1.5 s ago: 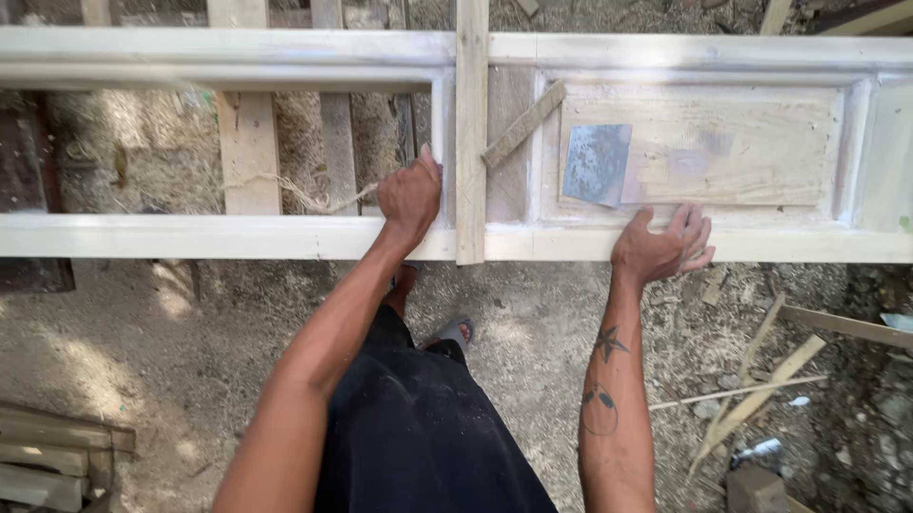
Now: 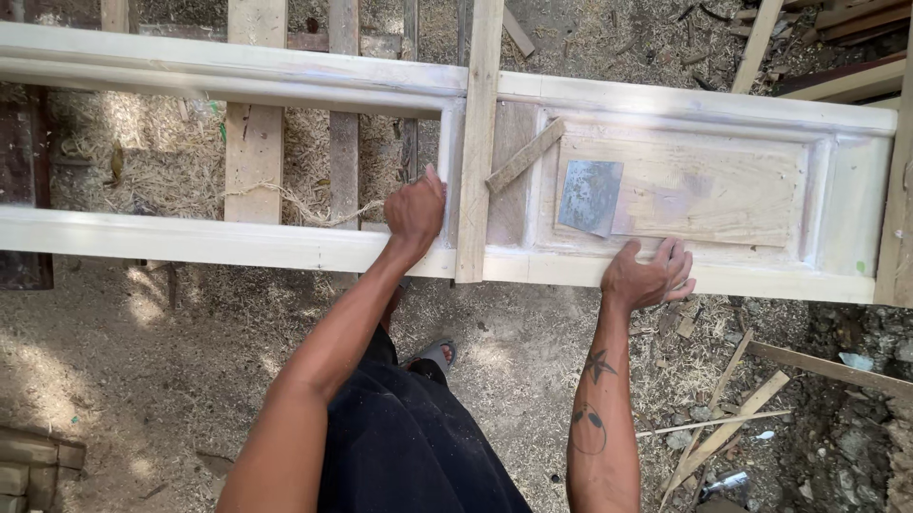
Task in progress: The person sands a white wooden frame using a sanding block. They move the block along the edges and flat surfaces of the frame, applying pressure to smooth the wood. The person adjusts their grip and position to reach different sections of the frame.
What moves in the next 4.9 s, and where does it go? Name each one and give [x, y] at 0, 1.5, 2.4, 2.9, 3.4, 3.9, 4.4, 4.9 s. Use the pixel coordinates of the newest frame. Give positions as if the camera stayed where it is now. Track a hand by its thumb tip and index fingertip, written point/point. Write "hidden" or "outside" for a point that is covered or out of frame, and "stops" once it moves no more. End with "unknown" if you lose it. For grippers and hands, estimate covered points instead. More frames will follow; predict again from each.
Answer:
small reddish-brown sandpaper piece: [441, 185] [434, 169] hidden hidden [448, 141] [441, 116] [454, 123] [448, 119]
left hand: [433, 171]/[432, 209] [421, 148]/[427, 182] [450, 167]/[429, 161] [457, 113]/[444, 127] [453, 137]/[454, 153] [451, 114]/[446, 113] [464, 124]/[461, 131] [463, 116]/[459, 133]

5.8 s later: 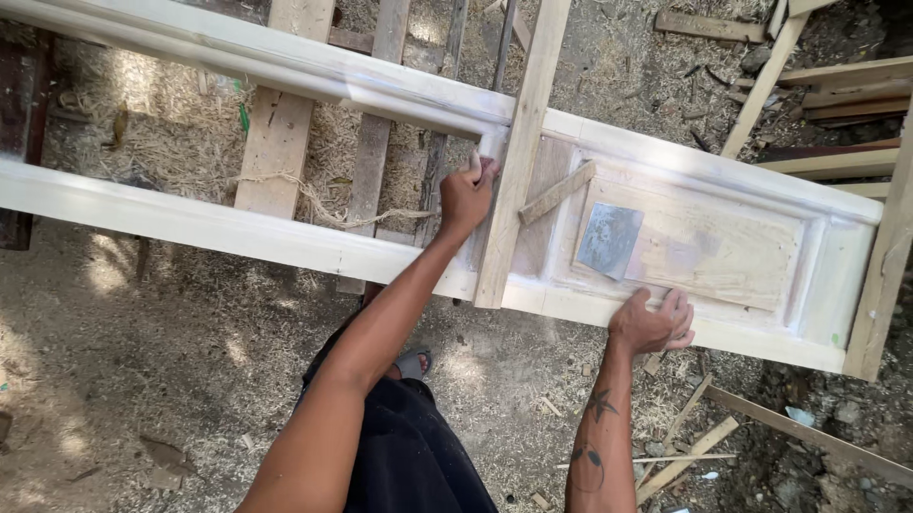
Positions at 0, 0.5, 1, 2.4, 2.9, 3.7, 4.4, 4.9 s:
small reddish-brown sandpaper piece: [482, 164] [483, 158] [477, 150] hidden hidden [380, 223] [420, 162] [449, 119]
left hand: [495, 166]/[478, 156] [494, 164]/[490, 177] [491, 148]/[486, 164] [458, 271]/[464, 268] [382, 226]/[357, 248] [367, 202]/[373, 243] [298, 213]/[301, 212] [212, 185]/[216, 191]
right hand: [646, 292]/[673, 291] [646, 295]/[675, 294] [643, 299]/[673, 298] [654, 299]/[681, 294] [653, 299]/[683, 297] [483, 256]/[483, 243] [458, 176]/[458, 162] [457, 130]/[447, 115]

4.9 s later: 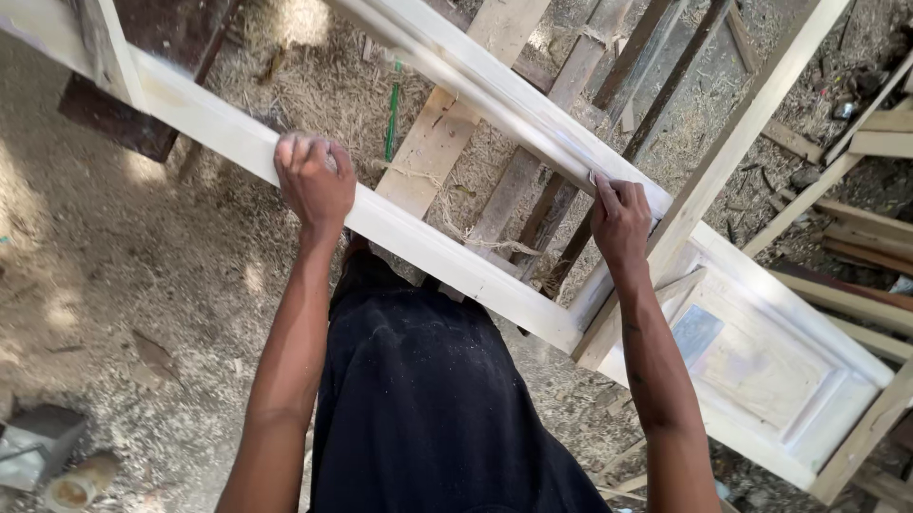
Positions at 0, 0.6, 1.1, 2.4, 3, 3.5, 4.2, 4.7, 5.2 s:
small reddish-brown sandpaper piece: [595, 180] [563, 149] [475, 90] [389, 53] [459, 97] [372, 52] outside [492, 119] outside
left hand: [333, 145]/[331, 151] [345, 158]/[345, 178] [345, 158]/[344, 174] [346, 164]/[347, 181] [347, 163]/[350, 185] [342, 164]/[344, 181] [339, 176]/[342, 189] [338, 163]/[340, 177] [337, 169]/[342, 184]
right hand: [597, 191]/[597, 176] [566, 158]/[559, 145] [478, 97]/[469, 85] [396, 59]/[384, 47] [467, 108]/[454, 93] [396, 69]/[385, 56] outside [496, 124]/[491, 113] outside

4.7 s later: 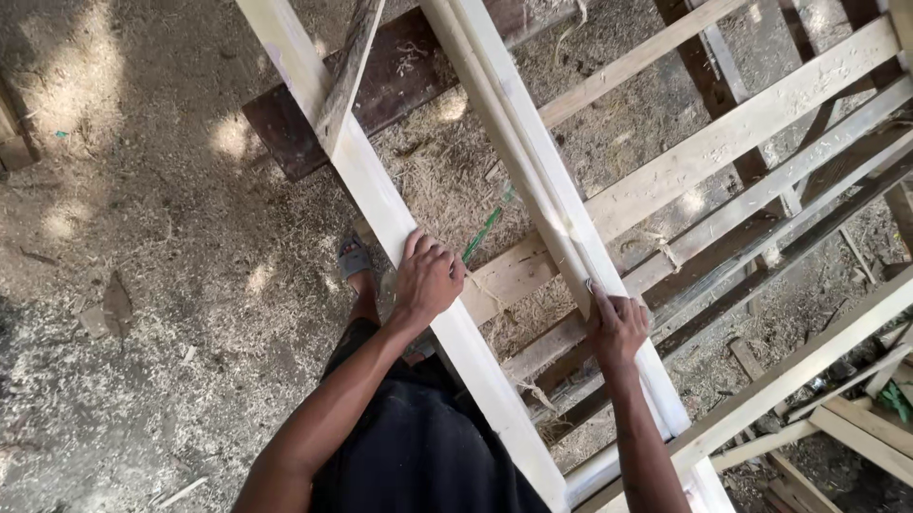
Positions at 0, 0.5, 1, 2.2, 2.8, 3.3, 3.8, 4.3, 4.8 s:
small reddish-brown sandpaper piece: [591, 286] [506, 113] [496, 96] [474, 88] [477, 110] [482, 109] [499, 121] [485, 96] [485, 86]
left hand: [458, 251]/[448, 258] [454, 255]/[445, 265] [452, 258]/[445, 267] outside outside [248, 0]/outside outside [253, 7]/[210, 1] outside
right hand: [591, 292]/[593, 282] [505, 114]/[509, 111] [494, 100]/[504, 92] [476, 94]/[487, 82] [481, 115]/[490, 102] [485, 116]/[496, 99] [505, 126]/[509, 120] [485, 105]/[488, 93] [484, 98]/[487, 84]

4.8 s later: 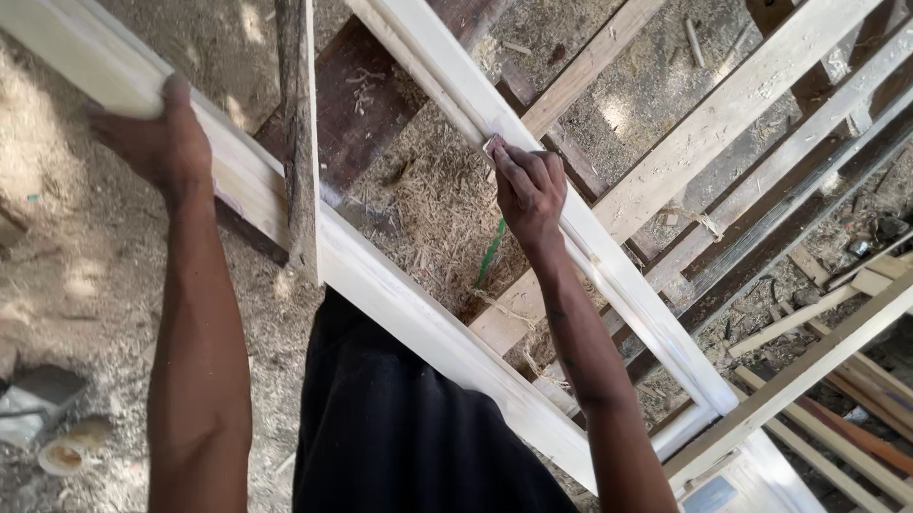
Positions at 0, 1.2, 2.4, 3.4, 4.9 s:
left hand: [172, 73]/[79, 95] [492, 117]/[491, 132] [485, 116]/[484, 127] [497, 126]/[495, 134] [484, 112]/[485, 122]
right hand: [494, 159]/[497, 149] [496, 156]/[497, 129] [496, 150]/[493, 122] [502, 167]/[502, 141] [494, 156]/[491, 131]

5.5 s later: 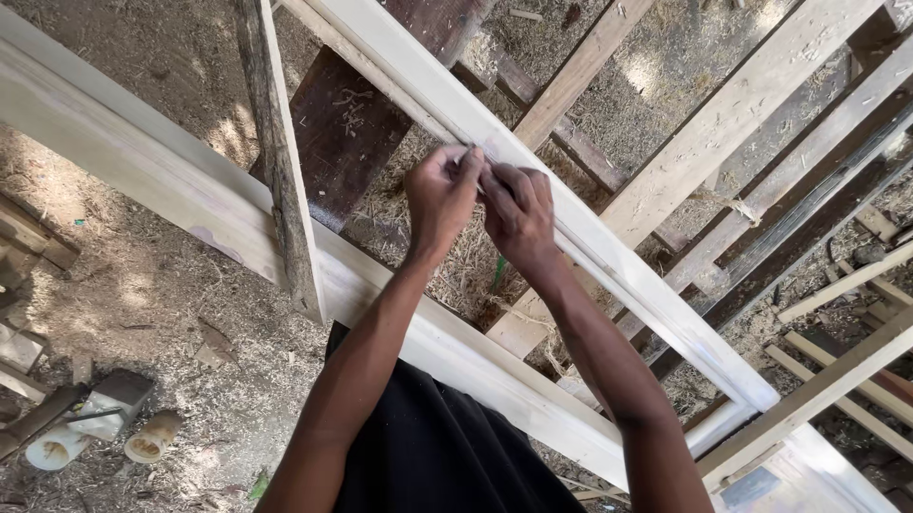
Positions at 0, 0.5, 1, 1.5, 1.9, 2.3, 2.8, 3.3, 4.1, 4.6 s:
small reddish-brown sandpaper piece: [481, 171] [472, 165] [468, 156] [601, 227] [622, 244] [570, 269] [489, 256] [484, 264] [502, 281] [503, 283]
left hand: [474, 150]/[476, 157] [469, 143]/[471, 150] [460, 134]/[464, 145] [536, 207]/[499, 155] [533, 258]/[510, 226] [416, 282]/[414, 274] [476, 334]/[475, 312] [432, 289]/[405, 252] [477, 335]/[478, 300] [459, 334]/[468, 304]
right hand: [484, 188]/[480, 168] [480, 179]/[474, 160] [473, 169]/[470, 151] [602, 236]/[599, 233] [618, 254]/[625, 247] [563, 282]/[572, 267] [492, 270]/[489, 256] [484, 272]/[483, 267] [504, 289]/[504, 277] [510, 286]/[501, 282]

